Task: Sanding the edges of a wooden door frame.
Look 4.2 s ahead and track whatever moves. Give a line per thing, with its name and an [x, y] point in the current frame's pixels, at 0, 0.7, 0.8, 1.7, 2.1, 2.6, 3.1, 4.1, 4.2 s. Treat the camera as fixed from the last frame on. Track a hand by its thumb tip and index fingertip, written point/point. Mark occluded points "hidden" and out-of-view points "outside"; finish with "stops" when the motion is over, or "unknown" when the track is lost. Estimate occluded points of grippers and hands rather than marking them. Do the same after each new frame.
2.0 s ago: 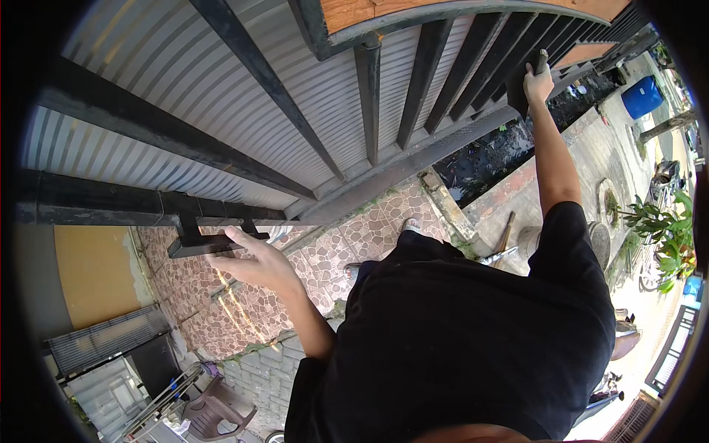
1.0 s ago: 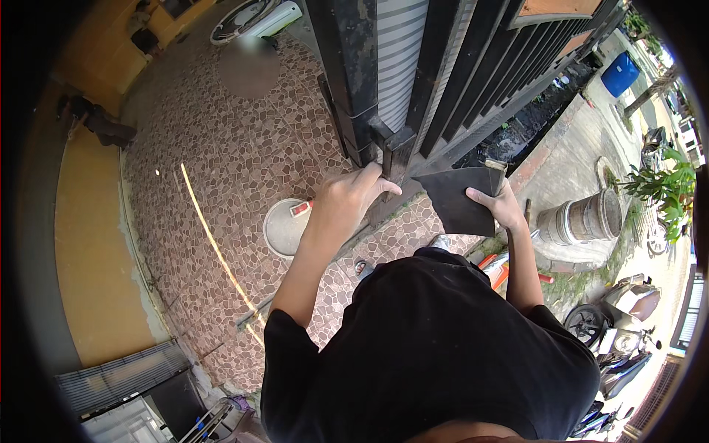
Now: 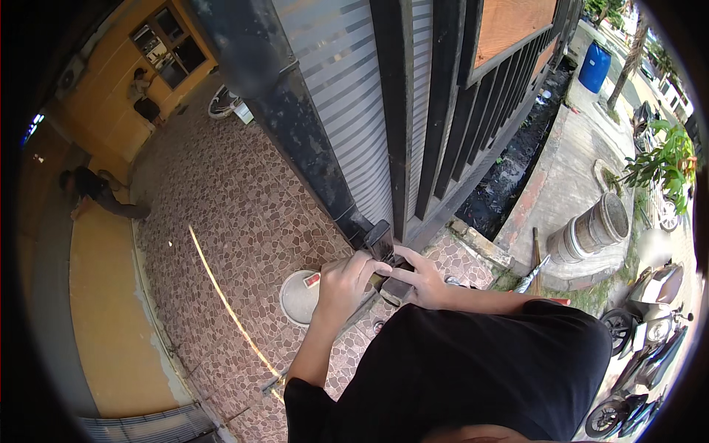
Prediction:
black metal sliding gate: [404, 122] [432, 124] [433, 124] [469, 121] [457, 135] [481, 117] [490, 111] [487, 129] [487, 129]
dark sandpaper sheet: [371, 297] [397, 258] [415, 243] hidden hidden hidden hidden [393, 243] [391, 239]
small wooden block: [391, 297] [407, 260] [421, 245] hidden hidden hidden hidden hidden hidden
folded sandpaper sleeve: [397, 288] [416, 253] [429, 240] hidden hidden hidden hidden hidden hidden
left hand: [374, 270]/[379, 267] [413, 218]/[406, 222] [428, 208]/[418, 211] [471, 173]/[467, 168] [478, 181]/[473, 171] [500, 157]/[494, 145] [511, 155]/[501, 146] [398, 236]/[398, 219] [395, 232]/[398, 218]
right hand: [404, 289]/[381, 271] [418, 254]/[410, 231] [435, 245]/[423, 220] [460, 203]/[467, 185] [465, 206]/[474, 191] [487, 183]/[494, 169] [495, 189]/[501, 176] [411, 217]/[411, 218] [409, 216]/[408, 218]

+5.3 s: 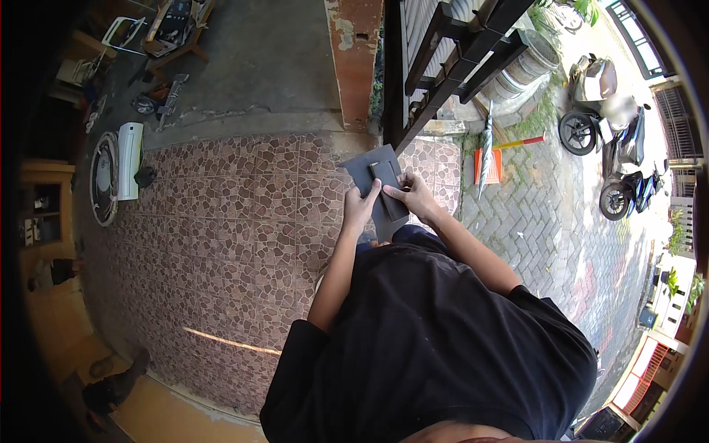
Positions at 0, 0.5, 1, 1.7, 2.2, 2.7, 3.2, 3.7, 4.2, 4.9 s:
dark sandpaper sheet: [369, 179] [381, 156] [349, 137] [335, 139] [348, 156] [339, 153] [349, 178] [345, 174] [337, 172] [315, 172]
small wooden block: hidden hidden hidden [376, 206] [376, 206] [376, 206] [376, 206] [376, 206] [363, 207] [325, 190]
folded sandpaper sleeve: [389, 190] [397, 170] [356, 159] [331, 159] [336, 173] [324, 169] [339, 189] [336, 186] [330, 184] [302, 185]
left hand: [378, 180]/[376, 195] [394, 158]/[392, 163] [359, 150]/[356, 152] [341, 150]/[336, 147] [348, 166]/[342, 162] [333, 167]/[325, 161] [346, 186]/[339, 183] [340, 183]/[338, 180] [334, 184]/[330, 182] [310, 186]/[309, 182]
right hand: [385, 186]/[394, 184] [393, 176]/[407, 165] [353, 168]/[368, 174] [373, 212]/[374, 217] [331, 202]/[329, 205] [339, 182]/[330, 185] [351, 207]/[349, 211] [357, 202]/[365, 199] [348, 207]/[352, 208] [296, 191]/[323, 203]

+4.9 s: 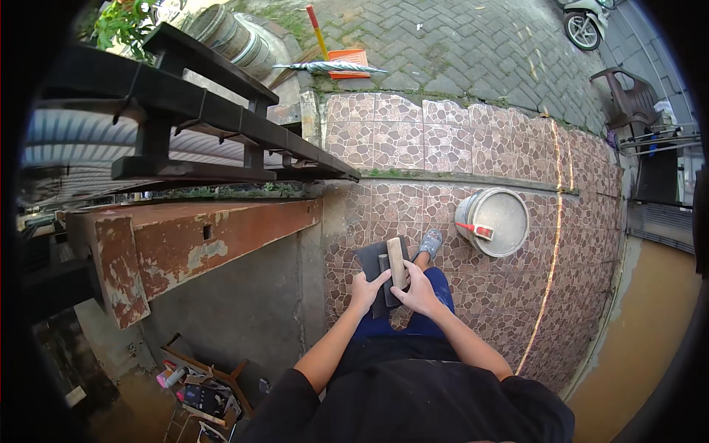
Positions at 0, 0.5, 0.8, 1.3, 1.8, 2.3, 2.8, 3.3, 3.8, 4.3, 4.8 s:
dark sandpaper sheet: [372, 266] [352, 270] [367, 296] [399, 329] [407, 360] [417, 355] [454, 335] [476, 333] [473, 335] [460, 348] [472, 338]
small wooden block: [397, 262] [378, 279] [393, 299] [426, 334] [432, 370] [444, 367] [486, 344] [519, 333] [514, 340] [491, 353] [504, 338]
folded sandpaper sleeve: [387, 280] [377, 278] [390, 297] [422, 330] [435, 367] [445, 365] [478, 348] [505, 337] [504, 341] [495, 350] [510, 337]
left hand: [388, 272]/[383, 272] [376, 275]/[372, 280] [391, 299]/[386, 298] [426, 332]/[410, 322] [431, 362]/[427, 352] [445, 360]/[438, 350] [481, 339]/[469, 331] [503, 329]/[492, 320] [500, 331]/[487, 324] [487, 343]/[474, 334] [499, 330]/[487, 324]
right hand: [394, 288]/[407, 257] [385, 290]/[395, 263] [400, 292]/[408, 278] [429, 320]/[435, 312] [434, 351]/[441, 340] [443, 353]/[453, 341] [480, 330]/[485, 321] [503, 323]/[505, 309] [504, 319]/[505, 313] [484, 328]/[497, 320] [491, 312]/[508, 302]

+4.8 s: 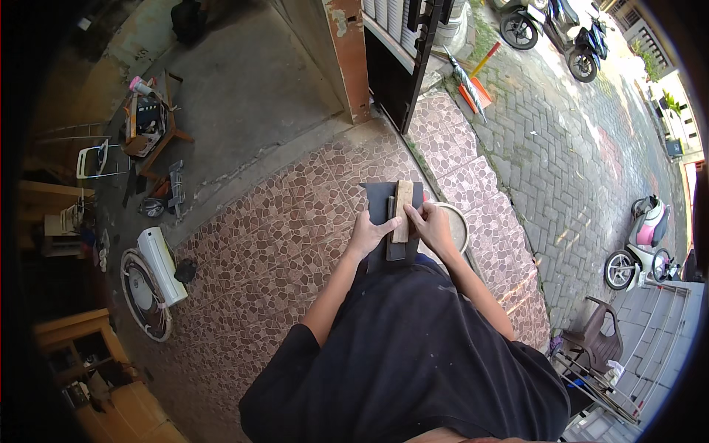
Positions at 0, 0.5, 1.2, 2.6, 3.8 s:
dark sandpaper sheet: [378, 206] [381, 206] [378, 209] [353, 153] [303, 200]
small wooden block: [403, 210] [402, 212] [397, 221] [374, 150] [319, 196]
folded sandpaper sleeve: [394, 246] [391, 245] [375, 247] [375, 182] [312, 202]
red-handled paintbrush: [428, 211] [428, 211] [428, 211] hidden [359, 176]
left hand: [399, 219]/[393, 216] [401, 220]/[392, 215] [392, 231]/[377, 226] [373, 161]/[366, 165] [320, 203]/[317, 204]
right hand: [406, 207]/[418, 223] [406, 211]/[419, 225] [404, 219]/[403, 238] [367, 174]/[384, 156] [357, 182]/[364, 181]

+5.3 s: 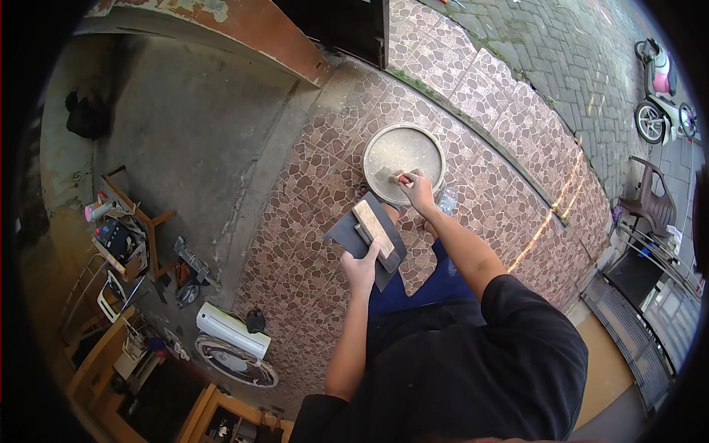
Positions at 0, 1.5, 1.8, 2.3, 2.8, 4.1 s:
dark sandpaper sheet: [351, 235] [384, 192] [382, 198] [391, 221] [357, 239] [257, 159]
small wooden block: [373, 228] [400, 191] [402, 197] [413, 212] [385, 224] [280, 109]
folded sandpaper sleeve: [381, 255] [405, 211] [407, 221] [419, 252] [404, 264] [315, 161]
left hand: [377, 240]/[371, 238] [404, 200]/[400, 199] [402, 206]/[399, 206] [414, 226]/[407, 225] [394, 242]/[387, 243] [274, 164]/[277, 164]
right hand: [401, 183]/[402, 178] [429, 161]/[431, 159] [444, 182]/[451, 173] [456, 200]/[457, 196] [401, 267]/[403, 221] [314, 144]/[310, 122]

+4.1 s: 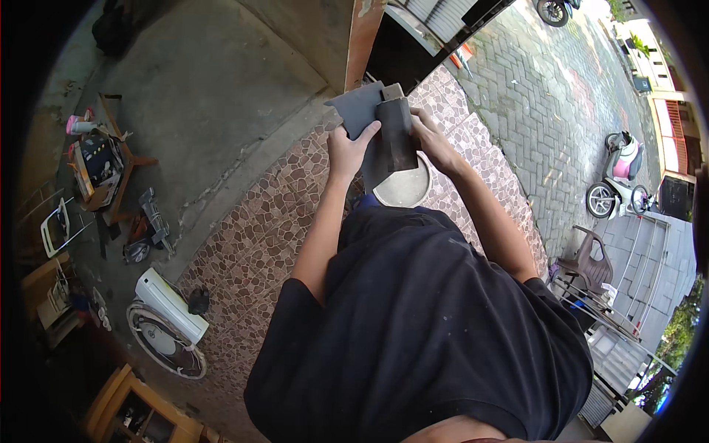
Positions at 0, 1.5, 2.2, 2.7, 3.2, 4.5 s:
dark sandpaper sheet: [360, 116] [327, 114] [346, 78] [350, 64] [351, 59] [338, 97]
small wooden block: [392, 95] [354, 98] [370, 65] [375, 57] [376, 58] [355, 87]
folded sandpaper sleeve: [398, 135] [361, 138] [375, 98] [380, 85] [368, 83] [357, 114]
left hand: [378, 124]/[367, 127] [347, 120]/[339, 122] [363, 84]/[356, 88] [365, 67]/[360, 75] [365, 68]/[362, 74] [353, 96]/[349, 97]
right hand: [409, 123]/[401, 112] [359, 133]/[368, 110] [377, 86]/[380, 83] [386, 76]/[385, 70] [374, 78]/[388, 66] [357, 107]/[359, 93]

